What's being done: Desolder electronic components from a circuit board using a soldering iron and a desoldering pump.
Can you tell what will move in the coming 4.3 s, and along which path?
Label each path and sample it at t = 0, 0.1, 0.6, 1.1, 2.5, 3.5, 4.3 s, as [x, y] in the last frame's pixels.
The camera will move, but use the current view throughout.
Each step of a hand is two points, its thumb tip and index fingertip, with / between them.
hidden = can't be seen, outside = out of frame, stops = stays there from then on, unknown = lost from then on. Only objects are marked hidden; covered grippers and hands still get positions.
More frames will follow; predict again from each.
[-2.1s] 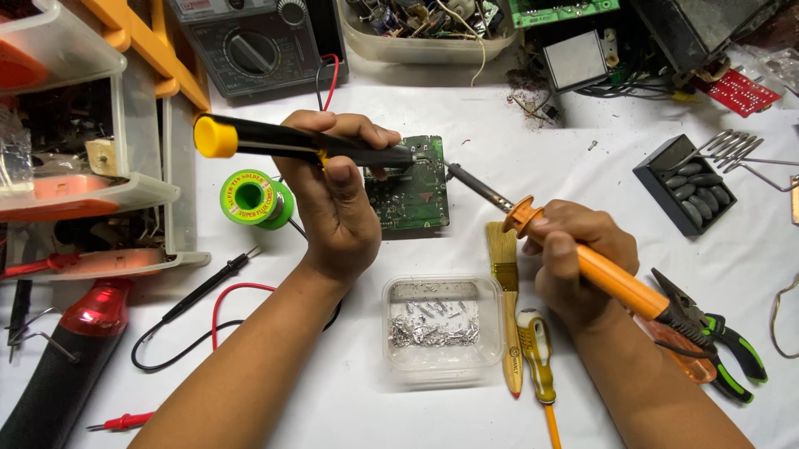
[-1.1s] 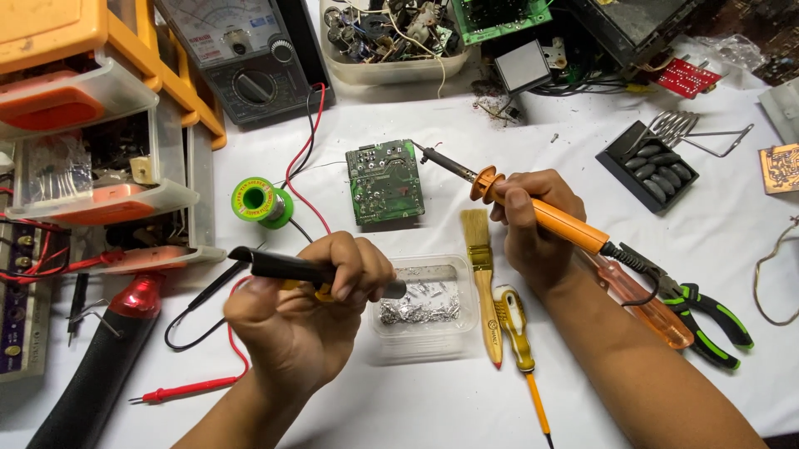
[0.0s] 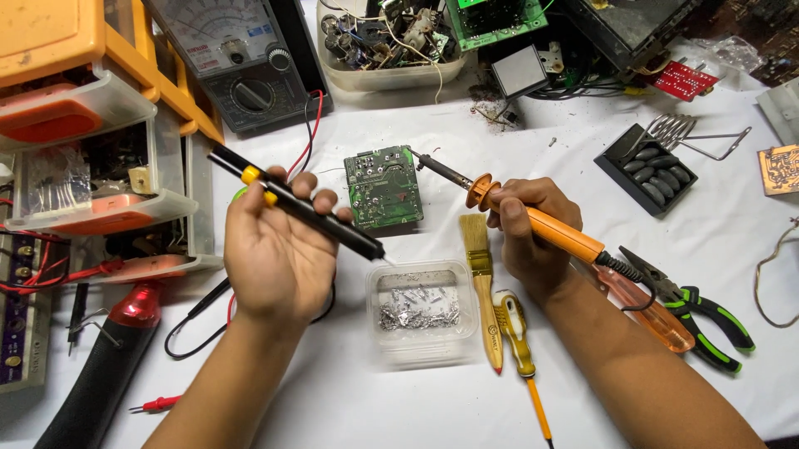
orange soldering iron: [516, 210] [516, 209] [497, 222] [484, 228] [483, 231] stops
black and yellow desoldering pump: [300, 206] [291, 186] [273, 143] [292, 154] [303, 164] stops
left hand: [258, 184]/[278, 178] [251, 165]/[275, 152] [263, 158]/[247, 112] [303, 169]/[285, 122] [329, 180]/[310, 134] stops
right hand: [513, 201]/[500, 199] [511, 202]/[499, 200] [487, 214]/[478, 214] [474, 220]/[466, 221] [470, 221]/[462, 226] stops

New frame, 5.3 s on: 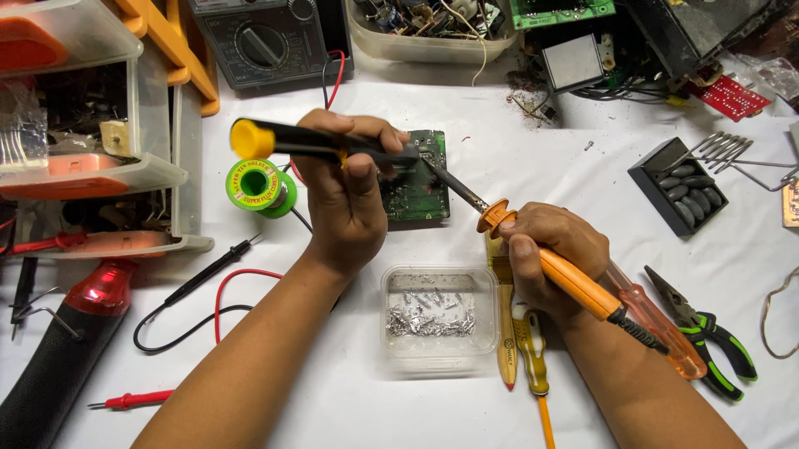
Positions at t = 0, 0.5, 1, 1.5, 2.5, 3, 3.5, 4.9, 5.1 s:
orange soldering iron: [527, 241] [571, 213] [569, 213] [570, 218] [567, 224] [573, 212] stops
black and yellow desoldering pump: [333, 147] [275, 107] [357, 318] [349, 309] [315, 143] [305, 138] [279, 130] [288, 138] [287, 139]
left hand: [357, 166]/[355, 126] [289, 119]/[241, 45] [164, 339]/[359, 341] [316, 309]/[348, 321] [268, 107]/[299, 91] [252, 127]/[279, 81] [253, 147]/[274, 90] [274, 163]/[320, 123] [273, 161]/[316, 121]
right hand: [517, 231]/[503, 234] [580, 203]/[563, 201] [575, 198]/[553, 195] [574, 207]/[553, 201] [572, 208]/[547, 204] [581, 206]/[553, 203] [578, 207]/[554, 205] [567, 203]/[559, 206] [574, 201]/[562, 200]

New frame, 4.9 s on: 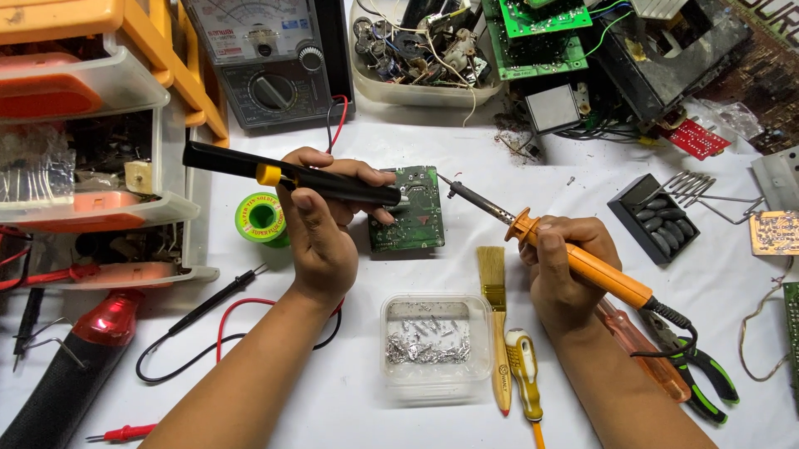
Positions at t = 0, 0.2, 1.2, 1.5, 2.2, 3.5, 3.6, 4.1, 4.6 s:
orange soldering iron: [553, 244] [555, 244] [624, 259] [595, 267] [568, 275] [581, 237] [577, 231] [558, 249] [550, 249]
black and yellow desoldering pump: [300, 177] [298, 177] [279, 182] [290, 183] [298, 178] [303, 176] [303, 173] [300, 171] [286, 171]
left hand: [287, 200]/[328, 163] [286, 198]/[324, 161] [279, 197]/[307, 173] [288, 201]/[320, 181] [293, 196]/[324, 176] [304, 189]/[326, 161] [302, 189]/[326, 160] [302, 188]/[320, 152] [293, 185]/[305, 152]
right hand: [552, 234]/[545, 236] [559, 232]/[547, 231] [638, 240]/[624, 244] [601, 252]/[588, 256] [572, 260]/[562, 266] [586, 217]/[571, 224] [584, 210]/[569, 218] [566, 232]/[540, 233] [556, 234]/[534, 234]

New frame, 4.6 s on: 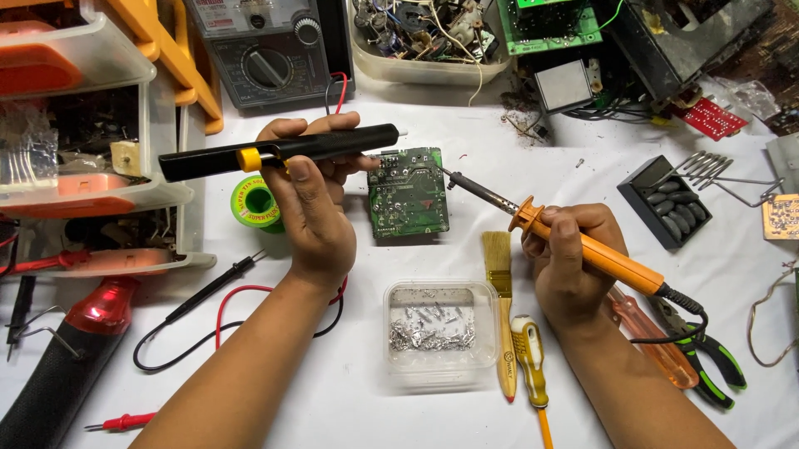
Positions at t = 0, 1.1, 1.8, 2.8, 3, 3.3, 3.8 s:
orange soldering iron: [561, 234] [561, 234] [563, 235] outside outside outside outside
black and yellow desoldering pump: [285, 151] [293, 149] [304, 151] hidden [317, 412] outside [390, 423]
left hand: [291, 166]/[305, 131] [295, 162]/[314, 131] [311, 160]/[328, 138] [269, 396]/[282, 200] outside/[368, 379] outside/[421, 405] [408, 431]/[412, 377]
right hand: [568, 219]/[544, 219] [566, 221]/[545, 221] [567, 220]/[546, 222] outside/[784, 226] outside outside outside

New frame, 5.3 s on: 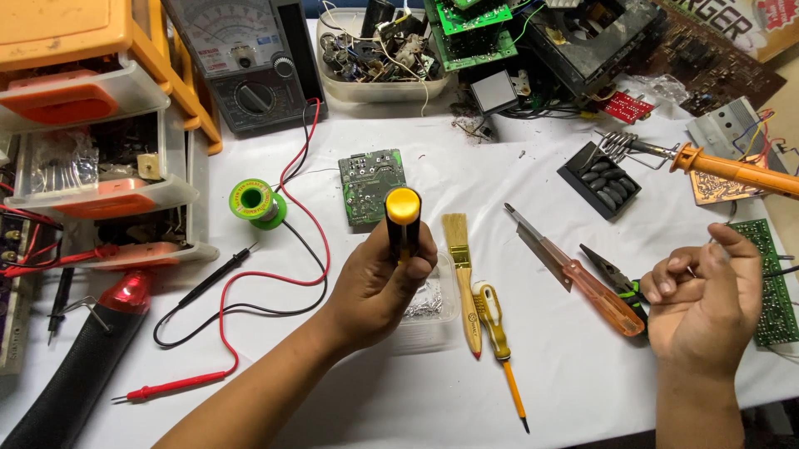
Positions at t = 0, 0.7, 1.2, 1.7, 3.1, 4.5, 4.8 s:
black and yellow desoldering pump: [402, 228] [331, 337] [325, 347] [302, 370] stops
small square green circuit board: [372, 187] [372, 187] [372, 187] [380, 178] [401, 203] [384, 155] [375, 151]
left hand: [423, 262]/[430, 259] [354, 346]/[361, 315] [335, 361]/[344, 329] [326, 264]/[314, 220] [388, 257]/[363, 133] [323, 142]/[350, 110] [291, 130]/[338, 109]
right hand: [707, 248]/[718, 233] [547, 259]/[540, 255] [396, 190]/[402, 157] [396, 177]/[409, 134] [421, 241]/[418, 148] [428, 116]/[381, 164] [445, 178]/[443, 156]

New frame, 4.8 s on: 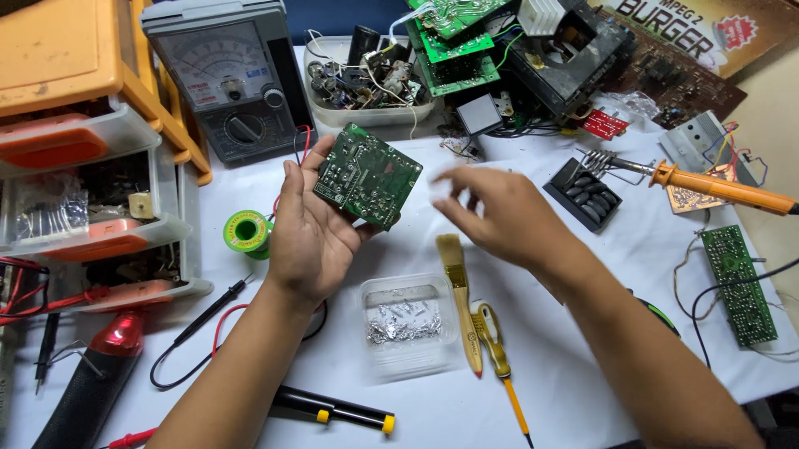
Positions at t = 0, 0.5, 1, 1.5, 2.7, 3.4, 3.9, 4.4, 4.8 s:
small square green circuit board: [367, 176] [361, 183] [356, 185] [360, 190] [360, 195] [357, 193] [352, 193] stops
wooden paintbrush with red tip: [462, 302] [456, 294] [468, 272] [498, 167] [397, 200] [417, 171] [405, 190] [404, 246] [409, 244]
clear plastic tub of solder scraps: [407, 324] [407, 324] [405, 318] [376, 306] stops
left hand: [286, 163]/[330, 138] [285, 164]/[330, 144] [282, 162]/[329, 145] [283, 166]/[335, 149] [305, 176]/[335, 165] [301, 169]/[334, 160] [300, 168]/[335, 158] [293, 168]/[328, 158] [290, 166]/[327, 157]
right hand: [438, 202]/[435, 181] [476, 258]/[454, 247] [485, 260]/[472, 256] [463, 178]/[464, 159] [346, 215]/[352, 194] [376, 165]/[391, 159] [364, 185]/[374, 178] [359, 250]/[369, 242] [367, 252]/[375, 241]

